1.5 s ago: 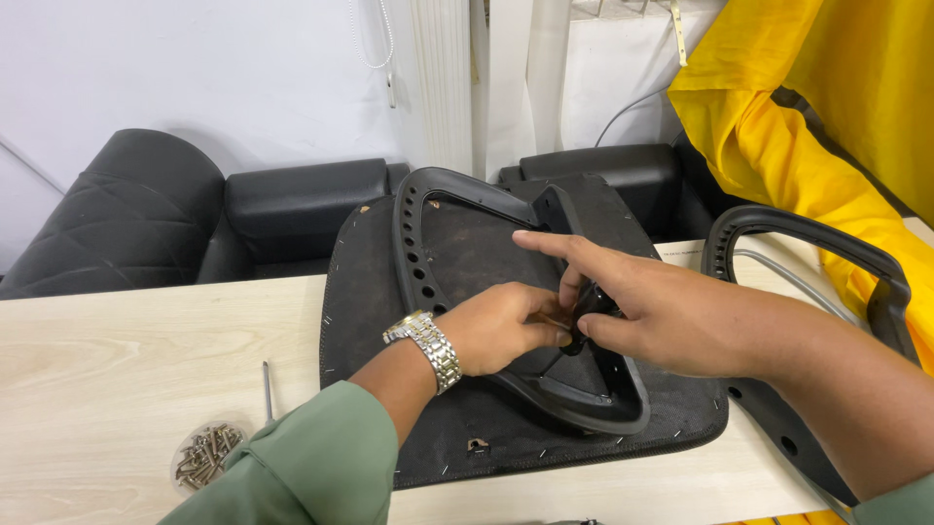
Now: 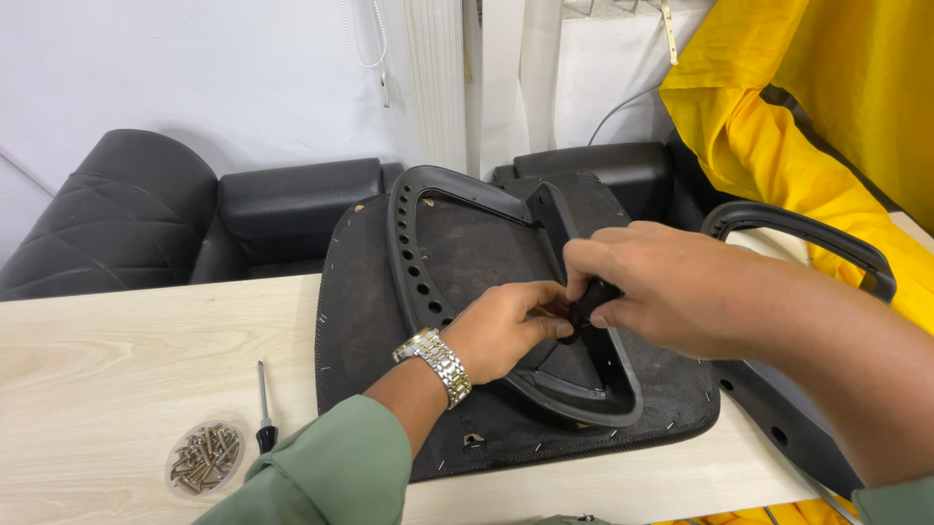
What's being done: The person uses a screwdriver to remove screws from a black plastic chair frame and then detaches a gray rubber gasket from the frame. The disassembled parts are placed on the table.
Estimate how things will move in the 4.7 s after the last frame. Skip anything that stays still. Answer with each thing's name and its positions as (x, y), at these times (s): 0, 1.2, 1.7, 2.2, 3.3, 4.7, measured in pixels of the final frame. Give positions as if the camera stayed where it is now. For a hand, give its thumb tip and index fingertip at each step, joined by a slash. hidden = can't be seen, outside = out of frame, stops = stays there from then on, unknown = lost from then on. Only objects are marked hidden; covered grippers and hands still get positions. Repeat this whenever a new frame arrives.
black-handled screwdriver: (587, 306) (582, 309) (579, 301) (589, 314) (596, 311) (582, 331)
left hand: (571, 330)/(576, 306) (574, 347)/(573, 316) (577, 357)/(554, 327) (588, 353)/(576, 326) (605, 354)/(582, 317) (520, 356)/(518, 363)
right hand: (594, 330)/(581, 297) (587, 319)/(590, 312) (555, 303)/(612, 300) (594, 334)/(588, 316) (585, 290)/(614, 291) (598, 312)/(602, 274)

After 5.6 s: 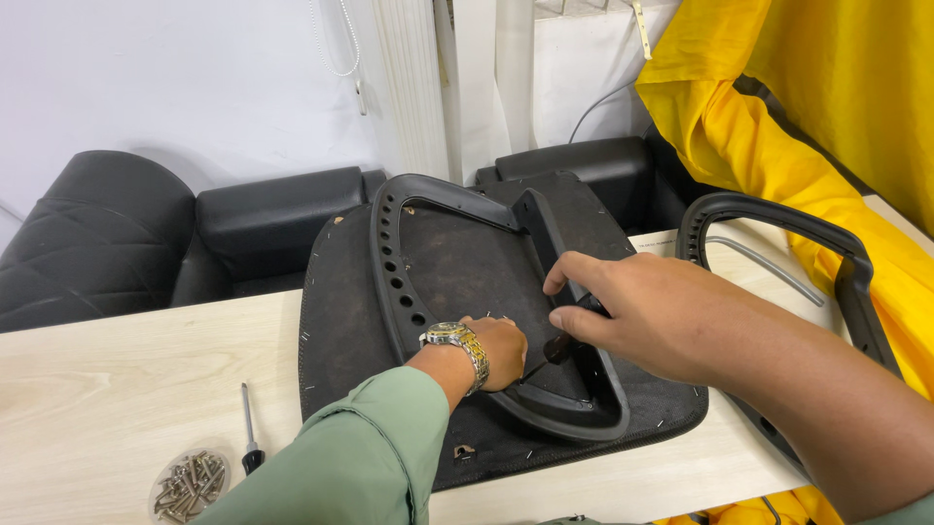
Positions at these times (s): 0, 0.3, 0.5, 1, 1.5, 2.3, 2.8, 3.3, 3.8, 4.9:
black plastic armrest frame: (489, 299) (489, 299) (489, 299) (489, 299) (489, 299) (489, 299) (489, 295) (491, 294) (478, 289) (462, 282)
black-handled screwdriver: (562, 344) (578, 319) (603, 301) (601, 325) (599, 328) (595, 328) (610, 330) (638, 348) (627, 347) (572, 349)
left hand: (514, 370)/(517, 375) (523, 380)/(528, 373) (524, 375)/(521, 379) (529, 383)/(520, 367) (523, 374)/(530, 369) (490, 311)/(490, 314) (592, 424)/(567, 373) (616, 455)/(577, 394) (580, 440)/(552, 398) (534, 423)/(526, 376)
right hand: (576, 329)/(578, 299) (590, 319)/(583, 281) (619, 294)/(627, 266) (613, 319)/(615, 289) (595, 317)/(612, 295) (598, 312)/(615, 302) (618, 322)/(628, 282) (655, 349)/(656, 307) (642, 348)/(650, 305) (614, 354)/(575, 334)

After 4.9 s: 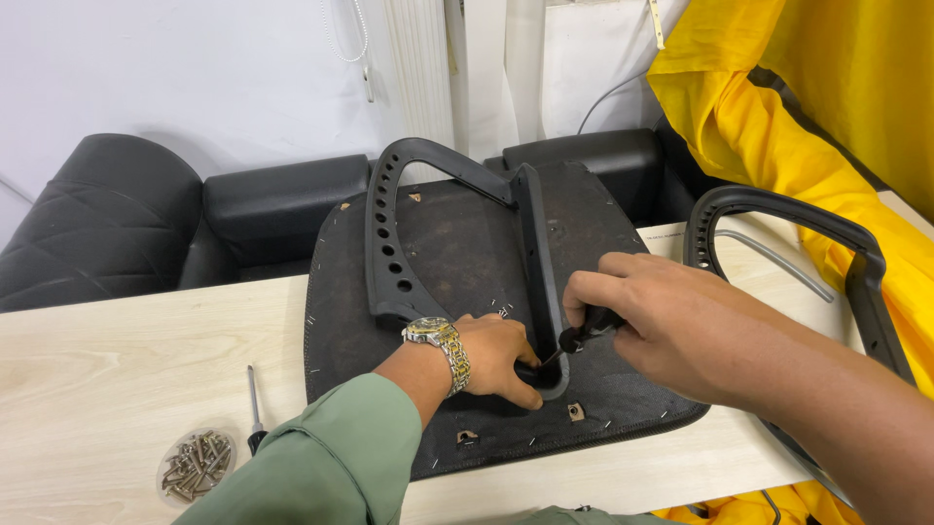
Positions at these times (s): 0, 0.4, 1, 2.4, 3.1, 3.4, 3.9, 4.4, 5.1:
black-handled screwdriver: (576, 335) (561, 341) (570, 335) (583, 320) (573, 305) (582, 317) (582, 323) (588, 318) (586, 311)
left hand: (536, 411)/(529, 364) (537, 410)/(532, 364) (539, 411)/(528, 365) (568, 346)/(562, 340) (585, 352)/(568, 303) (562, 354)/(573, 320) (574, 372)/(568, 336) (574, 366)/(571, 326) (578, 357)/(573, 328)
right hand: (618, 341)/(580, 320) (573, 342)/(549, 335) (586, 300)/(581, 274) (597, 336)/(565, 330) (569, 292)/(596, 278) (594, 332)/(598, 309) (587, 339)/(605, 328) (573, 354)/(576, 315) (570, 342)/(543, 278)

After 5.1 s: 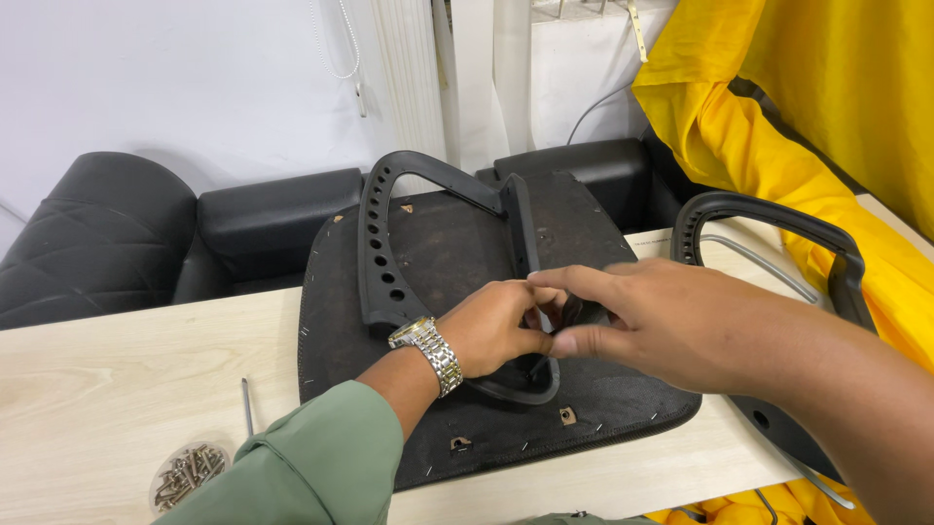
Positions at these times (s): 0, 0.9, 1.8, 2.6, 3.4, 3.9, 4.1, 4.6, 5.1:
black-handled screwdriver: (572, 314) (566, 319) (564, 317) (572, 334) (592, 307) (591, 297) (591, 305) (611, 267) (587, 306)
left hand: (568, 359)/(562, 332) (576, 373)/(562, 329) (566, 363)/(562, 322) (529, 373)/(527, 370) (517, 347)/(511, 343) (481, 318)/(479, 327) (486, 317)/(482, 306) (504, 342)/(475, 344) (438, 298)/(427, 310)
right hand: (557, 344)/(530, 283) (567, 304)/(569, 307) (569, 332)/(579, 320) (555, 312)/(540, 283) (581, 279)/(573, 257) (589, 265)/(591, 250) (592, 267)/(592, 253) (652, 273)/(640, 264) (607, 355)/(592, 333)

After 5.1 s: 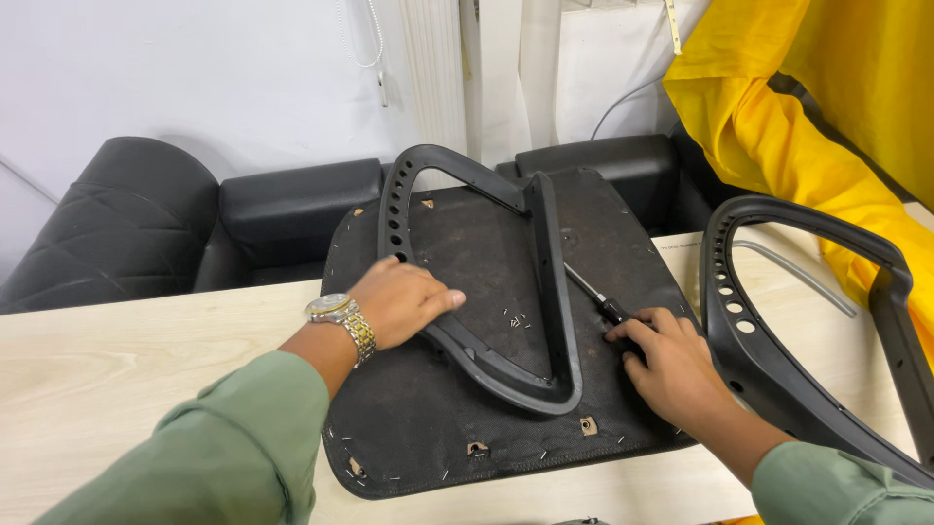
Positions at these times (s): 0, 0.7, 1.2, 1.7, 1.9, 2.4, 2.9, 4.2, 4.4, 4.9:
black plastic armrest frame: (480, 277) (484, 284) (484, 281) (532, 215) (528, 224) (498, 291) (483, 311) (498, 311) (482, 313) (477, 310)
black-handled screwdriver: (610, 311) (623, 320) (623, 320) (623, 320) (623, 320) (627, 314) (629, 309) (615, 284) (605, 291) (605, 291)
gray rubber gasket: hidden hidden hidden (447, 163) (519, 123) (519, 218) (502, 234) (501, 227) (501, 227) (494, 234)
left hand: (457, 297)/(445, 308) (472, 339)/(451, 336) (485, 328)/(469, 332) (329, 148)/(333, 173) (330, 200)/(371, 222) (374, 253)/(373, 267) (369, 267)/(374, 269) (542, 308)/(540, 304) (601, 353)/(571, 356) (611, 395)/(582, 393)
right hand: (629, 361)/(613, 338) (535, 398)/(526, 340) (509, 406)/(502, 337) (598, 300)/(551, 286) (685, 249)/(571, 226) (631, 298)/(604, 326) (652, 299)/(668, 319) (617, 301)/(631, 268) (608, 315)/(608, 288) (594, 369)/(583, 342)

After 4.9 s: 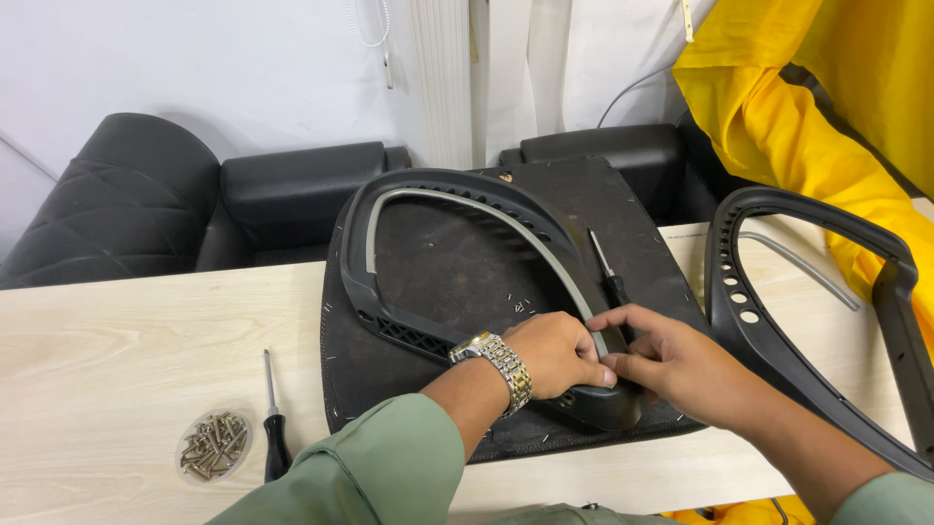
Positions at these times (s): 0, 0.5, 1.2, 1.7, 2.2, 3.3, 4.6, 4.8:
second black-handled screwdriver: (274, 417) (274, 417) (274, 417) (274, 417) (274, 417) (274, 417) (279, 457) (297, 411)
left hand: (617, 385)/(587, 382) (621, 405)/(590, 411) (617, 411)/(585, 395) (620, 410)/(575, 390) (618, 397)/(575, 391) (612, 328)/(589, 340) (283, 380)/(283, 369) (286, 371)/(280, 342)
right hand: (601, 359)/(589, 332) (627, 403)/(591, 357) (619, 381)/(599, 367) (609, 388)/(596, 380) (598, 373)/(593, 383) (602, 343)/(605, 309) (588, 309)/(588, 294) (593, 317)/(590, 300)

